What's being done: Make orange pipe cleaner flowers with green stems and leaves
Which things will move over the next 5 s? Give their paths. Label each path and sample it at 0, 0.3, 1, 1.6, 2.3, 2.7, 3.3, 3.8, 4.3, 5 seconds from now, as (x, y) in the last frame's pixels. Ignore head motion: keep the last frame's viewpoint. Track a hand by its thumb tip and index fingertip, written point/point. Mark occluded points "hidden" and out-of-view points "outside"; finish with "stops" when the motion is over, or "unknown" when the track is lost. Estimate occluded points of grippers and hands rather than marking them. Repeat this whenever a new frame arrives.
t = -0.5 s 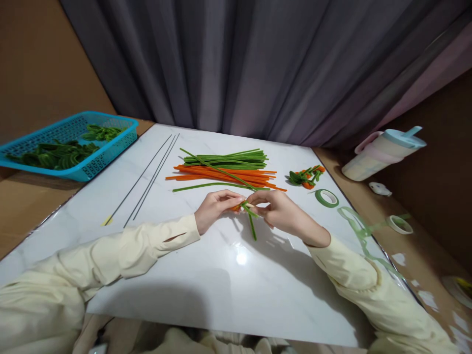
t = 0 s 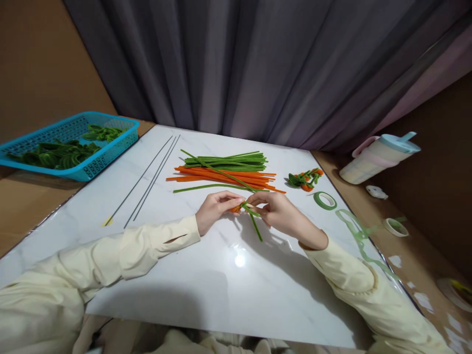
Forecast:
orange pipe cleaner flower with green stem: (243, 208) (242, 208) (239, 204) (242, 208) (239, 222) (242, 226) (250, 219) (252, 220) (249, 216) (237, 221)
thin wooden stick: hidden hidden hidden (279, 244) (261, 222) hidden hidden hidden hidden hidden
left hand: (245, 200)/(245, 199) (244, 199)/(245, 199) (240, 195)/(237, 199) (242, 198)/(241, 199) (246, 204)/(246, 221) (250, 204)/(249, 226) (251, 210)/(251, 222) (252, 215)/(252, 224) (255, 222)/(252, 212) (251, 231)/(245, 239)
right hand: (254, 209)/(246, 210) (255, 211)/(247, 210) (250, 206)/(243, 207) (249, 212)/(244, 210) (257, 227)/(256, 228) (251, 231)/(249, 237) (257, 225)/(258, 229) (262, 224)/(252, 214) (263, 227)/(254, 222) (249, 228)/(243, 232)

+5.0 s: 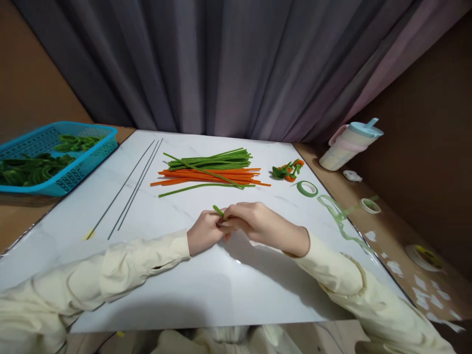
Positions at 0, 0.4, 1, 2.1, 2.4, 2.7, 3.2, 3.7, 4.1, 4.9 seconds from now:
orange pipe cleaner flower with green stem: (223, 216) (233, 215) (236, 216) (234, 214) (235, 215) (237, 218) (237, 220) (236, 221) stops
left hand: (237, 225)/(232, 233) (239, 219)/(240, 212) (238, 220)/(239, 218) (237, 215)/(234, 213) (232, 219)/(237, 217) (234, 225)/(242, 222) (234, 226)/(242, 222) (233, 229)/(241, 225) (234, 230)/(240, 226) (239, 221)/(239, 227)
right hand: (234, 222)/(228, 226) (246, 219)/(250, 224) (246, 212)/(244, 218) (250, 226)/(240, 219) (247, 217)/(245, 219) (246, 221)/(245, 224) (247, 222)/(246, 225) (244, 224)/(243, 228) stops

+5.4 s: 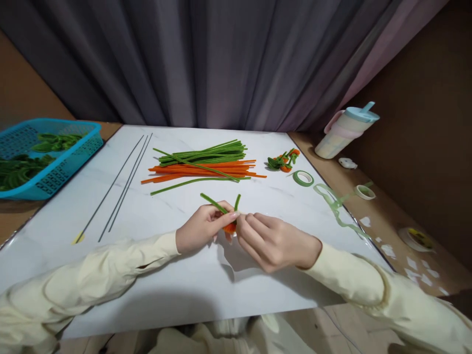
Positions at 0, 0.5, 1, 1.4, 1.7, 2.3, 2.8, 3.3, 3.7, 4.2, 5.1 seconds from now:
orange pipe cleaner flower with green stem: (231, 221) (227, 223) (232, 220) (237, 221) (239, 226) (235, 215) (234, 213) (231, 208) (230, 208) (233, 211) (239, 217)
thin wooden stick: hidden (240, 214) hidden hidden hidden (249, 212) (261, 219) (273, 226) (273, 226) hidden hidden
left hand: (239, 214)/(235, 224) (223, 227)/(232, 228) (231, 228)/(238, 228) (232, 229)/(240, 224) (228, 228)/(244, 210) (236, 214)/(238, 206) (235, 212)/(234, 204) (234, 212)/(230, 202) (234, 209)/(227, 203) (231, 207)/(235, 207) (220, 229)/(247, 227)
right hand: (241, 236)/(241, 232) (242, 216)/(240, 232) (246, 222)/(244, 235) (244, 215)/(245, 228) (246, 214)/(246, 223) (247, 206)/(252, 220) (242, 213)/(236, 209) (233, 216)/(230, 207) (235, 215)/(230, 202) (236, 215)/(229, 203) (252, 227)/(249, 197)

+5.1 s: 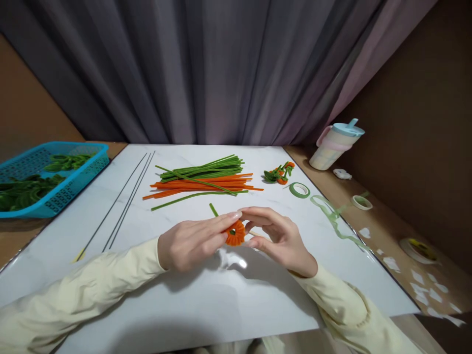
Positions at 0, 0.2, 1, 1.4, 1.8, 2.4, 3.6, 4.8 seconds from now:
orange pipe cleaner flower with green stem: (234, 232) (236, 233) (232, 223) (230, 238) (231, 235) (224, 222) (223, 214) (223, 217)
thin wooden stick: hidden hidden hidden hidden hidden hidden (240, 230) (262, 254)
left hand: (216, 244)/(240, 241) (219, 247)/(240, 238) (230, 227)/(233, 217) (234, 231)/(236, 229) (233, 232)/(234, 230) (228, 220)/(226, 213) (220, 211)/(218, 206) (222, 222)/(228, 212)
right hand: (247, 242)/(243, 212) (241, 240)/(239, 212) (230, 227)/(230, 220) (232, 223)/(234, 237) (235, 215)/(234, 226) (246, 225)/(243, 225) (233, 226)/(241, 225) (233, 226)/(231, 224)

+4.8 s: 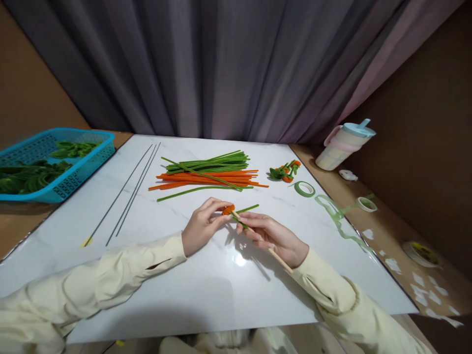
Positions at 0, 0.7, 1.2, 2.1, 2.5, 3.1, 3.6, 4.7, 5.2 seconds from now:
orange pipe cleaner flower with green stem: (230, 211) (230, 212) (230, 211) (231, 215) (231, 218) (233, 221) (232, 221) (235, 216) (235, 212)
thin wooden stick: (268, 249) (268, 246) (268, 245) (269, 245) (270, 245) (264, 240) (254, 234) (256, 227) (257, 226)
left hand: (229, 216)/(235, 207) (227, 215)/(236, 206) (227, 213)/(235, 206) (228, 216)/(236, 209) (232, 215)/(237, 213) (236, 216)/(235, 217) (237, 215)/(238, 216) (236, 214)/(240, 205) (238, 216)/(245, 210)
right hand: (240, 220)/(238, 218) (242, 220)/(239, 216) (242, 220)/(241, 216) (243, 223)/(238, 218) (243, 224)/(235, 219) (239, 228)/(240, 242) (248, 233)/(242, 245) (247, 226)/(231, 221) (245, 224)/(233, 215)

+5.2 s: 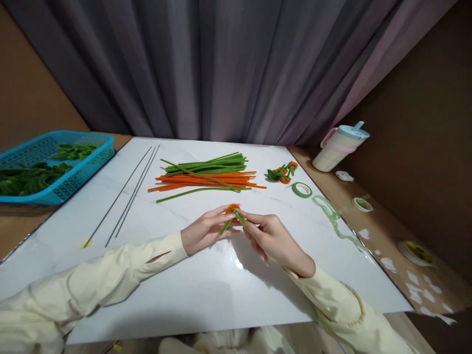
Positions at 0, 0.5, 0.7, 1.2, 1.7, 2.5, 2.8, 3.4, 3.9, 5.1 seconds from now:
orange pipe cleaner flower with green stem: (233, 212) (231, 211) (231, 210) (230, 212) (230, 215) (231, 218) (230, 215) (230, 217) (238, 226) (239, 226)
thin wooden stick: (254, 226) (251, 226) (247, 223) (251, 221) (249, 222) (249, 222) (248, 218) (253, 210) (269, 213) (269, 213)
left hand: (235, 216)/(243, 211) (231, 207)/(239, 207) (232, 206)/(237, 209) (231, 207)/(240, 205) (230, 208)/(236, 215) (231, 213)/(234, 218) (229, 211)/(233, 216) (232, 213)/(236, 220) (241, 223)/(241, 233) (237, 220)/(243, 219)
right hand: (243, 224)/(231, 216) (242, 225)/(227, 217) (240, 222)/(228, 222) (238, 216)/(231, 209) (245, 222)/(238, 231) (249, 223)/(244, 234) (247, 220)/(236, 212) (252, 209)/(246, 209) (250, 221)/(242, 228) (249, 220)/(239, 222)

